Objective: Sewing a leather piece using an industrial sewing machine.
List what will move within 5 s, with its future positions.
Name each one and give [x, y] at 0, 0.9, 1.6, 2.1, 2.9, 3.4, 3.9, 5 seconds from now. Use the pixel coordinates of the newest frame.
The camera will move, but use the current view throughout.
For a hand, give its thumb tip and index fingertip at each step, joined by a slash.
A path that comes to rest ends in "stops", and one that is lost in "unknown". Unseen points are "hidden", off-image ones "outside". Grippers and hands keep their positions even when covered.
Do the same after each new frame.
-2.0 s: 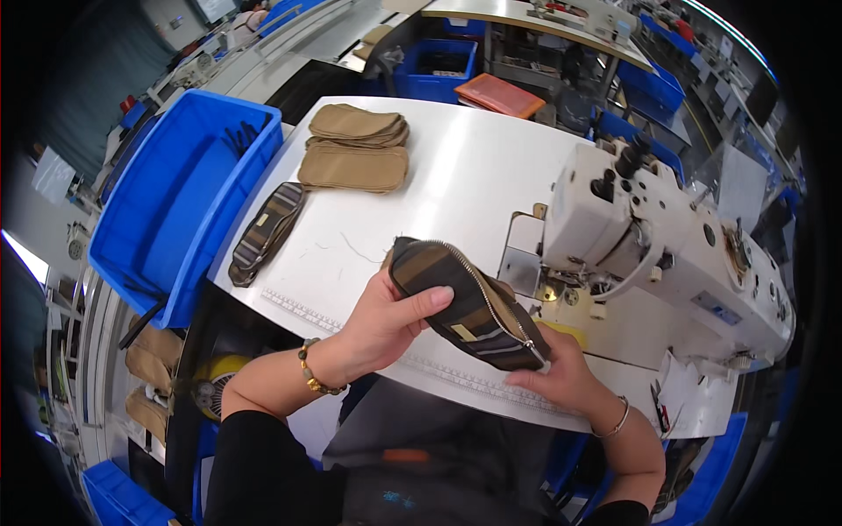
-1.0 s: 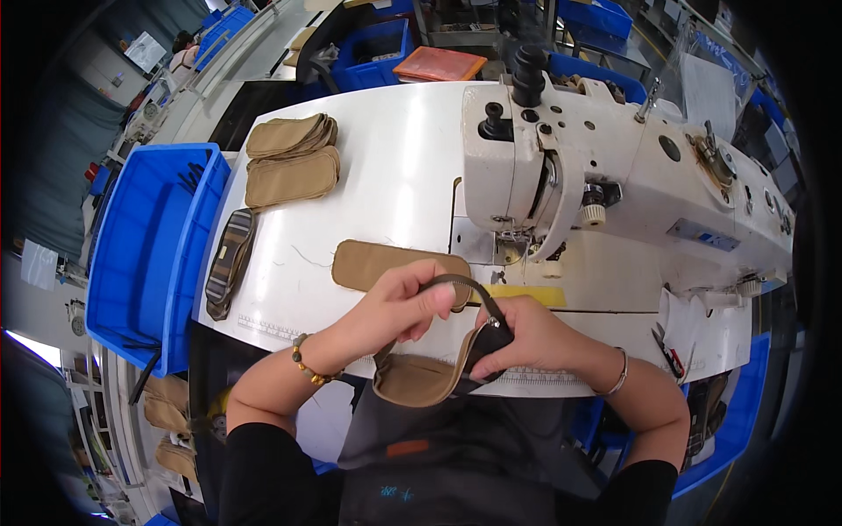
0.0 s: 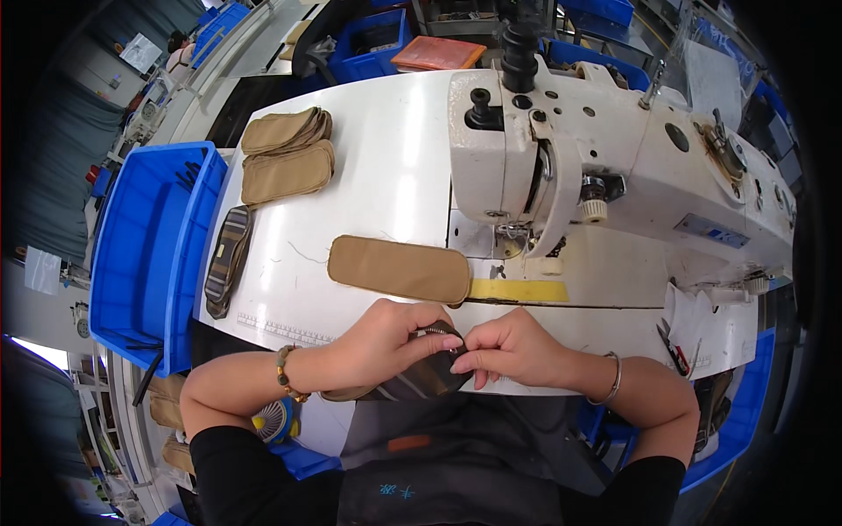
dark striped zipper pouch: [414, 371] [414, 285] [421, 291] [425, 292] [423, 291] [435, 261] [432, 257] [379, 234]
tan oval fabric panel: [399, 270] [399, 270] [399, 270] [399, 270] [399, 270] [390, 210] [384, 207] [387, 201]
left hand: [452, 344]/[445, 336] [482, 264]/[472, 255] [485, 264]/[481, 256] [476, 265]/[478, 251] [485, 251]/[479, 242] [481, 210]/[486, 189] [480, 211]/[483, 189] [480, 251]/[489, 231]
right hand: [457, 369]/[466, 373] [485, 316]/[491, 302] [495, 305]/[492, 290] [497, 312]/[490, 295] [501, 315]/[492, 291] [519, 284]/[499, 254] [509, 273]/[499, 254] [514, 285]/[498, 263]

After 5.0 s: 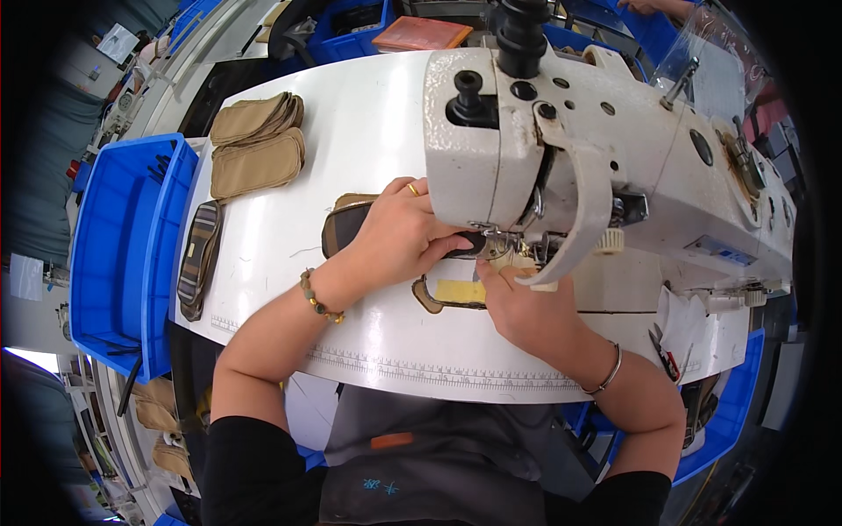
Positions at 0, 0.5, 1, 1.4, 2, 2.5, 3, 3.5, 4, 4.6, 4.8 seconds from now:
dark striped zipper pouch: [353, 230] [353, 234] [352, 236] [349, 243] [387, 284] [406, 291] [412, 293] [413, 293] [418, 305] [423, 300] [419, 298]
tan oval fabric panel: [355, 201] [356, 205] [354, 206] [347, 223] [344, 238] [374, 296] [404, 353] [408, 352] [423, 352] [442, 352] [437, 353]
left hand: [462, 248]/[472, 227] [463, 248]/[468, 229] [461, 254]/[472, 229] [457, 253]/[466, 231] [463, 239]/[473, 217] [463, 236]/[462, 207] [467, 238]/[462, 206] [467, 234]/[463, 202] [470, 235]/[457, 211] [464, 226]/[460, 204] [463, 229]/[454, 205]
right hand: [499, 284]/[481, 260] [500, 282]/[483, 258] [502, 287]/[485, 253] [502, 287]/[487, 259] [500, 287]/[485, 259] [487, 304]/[470, 276] [472, 312]/[465, 286] [476, 311]/[467, 295] [487, 289]/[482, 277] [485, 311]/[481, 285] [462, 357]/[456, 323]

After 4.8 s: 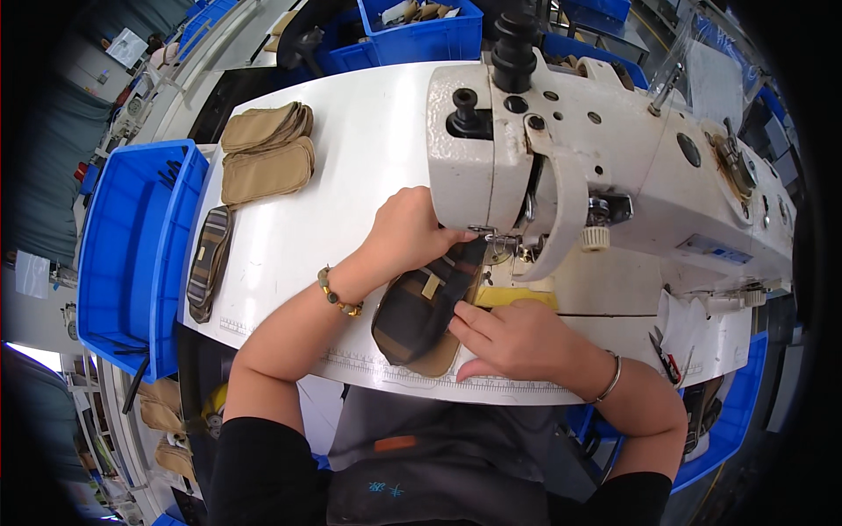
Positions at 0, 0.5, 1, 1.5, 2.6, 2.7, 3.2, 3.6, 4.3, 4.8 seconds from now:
dark striped zipper pouch: [424, 302] [435, 310] [449, 307] [451, 305] [449, 277] [449, 277] [453, 274] [457, 244] [459, 245] [463, 250]
tan oval fabric panel: [441, 355] [445, 359] [454, 366] [457, 345] [417, 258] [417, 258] [420, 256] [423, 226] [428, 212] [427, 214]
left hand: [466, 236]/[458, 213] [442, 281]/[463, 266] [451, 299]/[474, 277] [459, 281]/[478, 258] [451, 334]/[471, 302] [454, 333]/[473, 302] [463, 329]/[481, 300] [467, 291]/[476, 262] [459, 278]/[465, 271] [460, 278]/[464, 278]
right hand: [465, 359]/[459, 326] [478, 331]/[468, 310] [478, 342]/[477, 319] [480, 323]/[479, 298] [475, 361]/[477, 342] [475, 360]/[479, 344] [473, 363]/[478, 347] [481, 323]/[478, 302] [497, 294]/[495, 283] [483, 286]/[502, 279]

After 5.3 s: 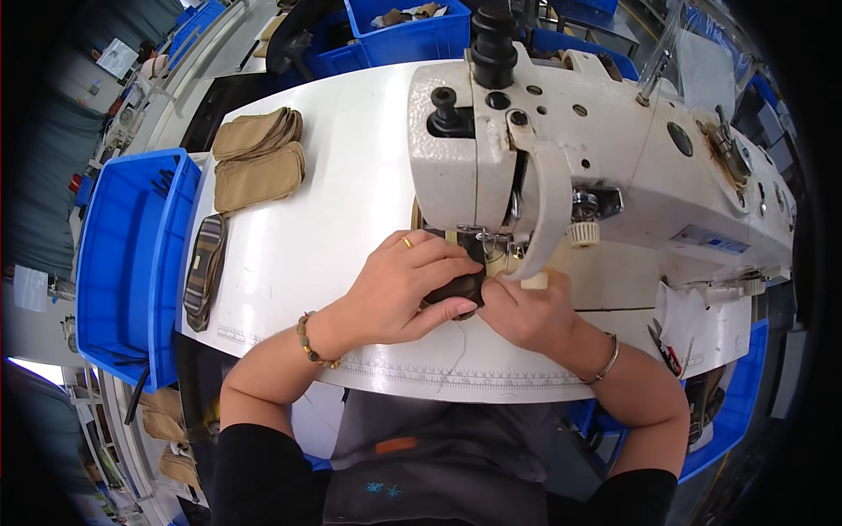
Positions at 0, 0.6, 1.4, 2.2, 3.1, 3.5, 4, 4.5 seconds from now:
tan oval fabric panel: [417, 214] hidden hidden [417, 203] hidden hidden [424, 166] hidden
left hand: [469, 304]/[471, 273] [451, 303]/[460, 282] [449, 309]/[464, 287] [450, 292]/[468, 271] [463, 255]/[472, 245] [461, 258]/[466, 251] [459, 266]/[466, 253] [453, 258]/[466, 247]
right hand: [486, 297]/[497, 297] [483, 302]/[483, 295] [481, 324]/[488, 326] [488, 317]/[478, 295] [491, 298]/[477, 268] [493, 296]/[476, 263] [494, 288]/[483, 263] [496, 277]/[489, 265]

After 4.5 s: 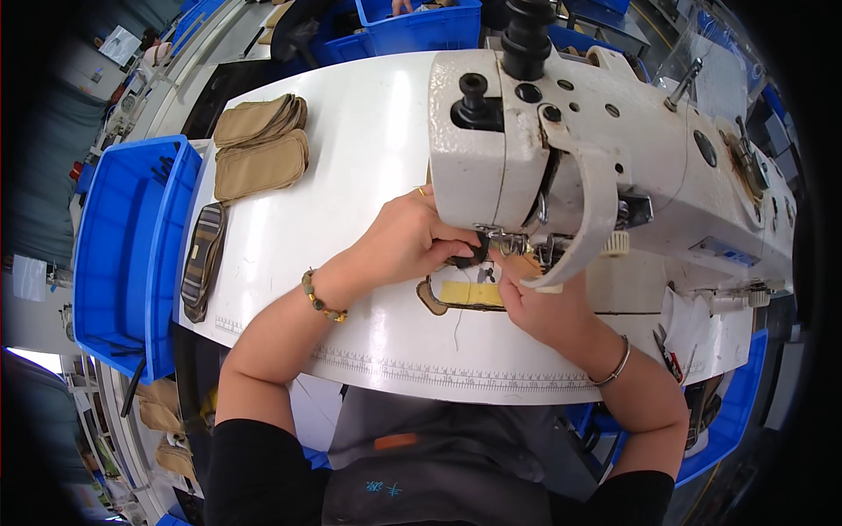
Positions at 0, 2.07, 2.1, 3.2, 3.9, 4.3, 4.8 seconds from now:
dark striped zipper pouch: [471, 247] [374, 205] [372, 206] [364, 225] [381, 222] [368, 225] [375, 225]
left hand: [460, 254]/[474, 244] [469, 236]/[480, 213] [467, 236]/[478, 214] [471, 235]/[473, 214] [438, 271]/[461, 252] [432, 248]/[462, 240] [450, 264]/[467, 250]
right hand: [503, 275]/[497, 262] [503, 290]/[490, 270] [502, 291]/[489, 271] [501, 273]/[494, 265] [500, 292]/[481, 261] [505, 279]/[486, 260] [492, 294]/[477, 277]

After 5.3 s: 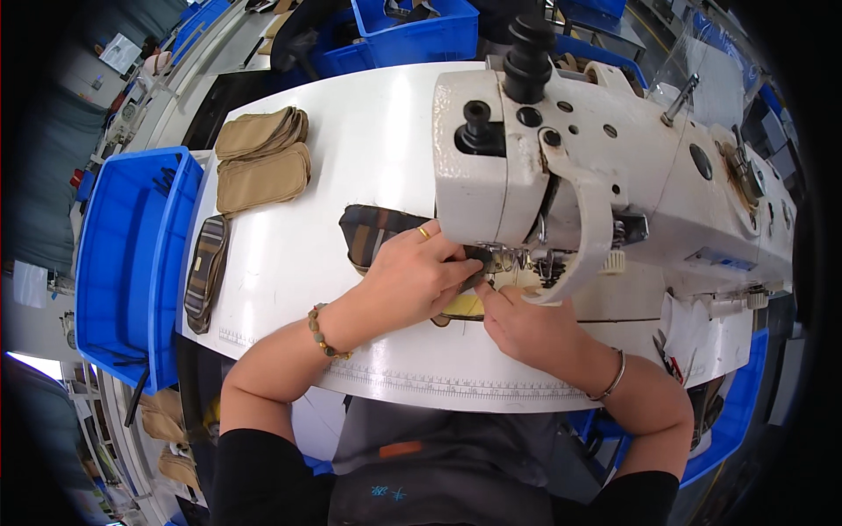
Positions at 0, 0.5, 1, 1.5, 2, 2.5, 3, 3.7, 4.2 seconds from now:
dark striped zipper pouch: [388, 237] [386, 238] [382, 246] [373, 248] [370, 247] [354, 282] [414, 322] [420, 329] [423, 330]
right hand: [493, 314]/[483, 285] [494, 308]/[482, 281] [495, 306]/[482, 278] [491, 295]/[488, 289] [499, 294]/[489, 280] [494, 282]/[502, 288] [499, 291]/[486, 279] [495, 296]/[486, 282] [499, 299]/[490, 285]

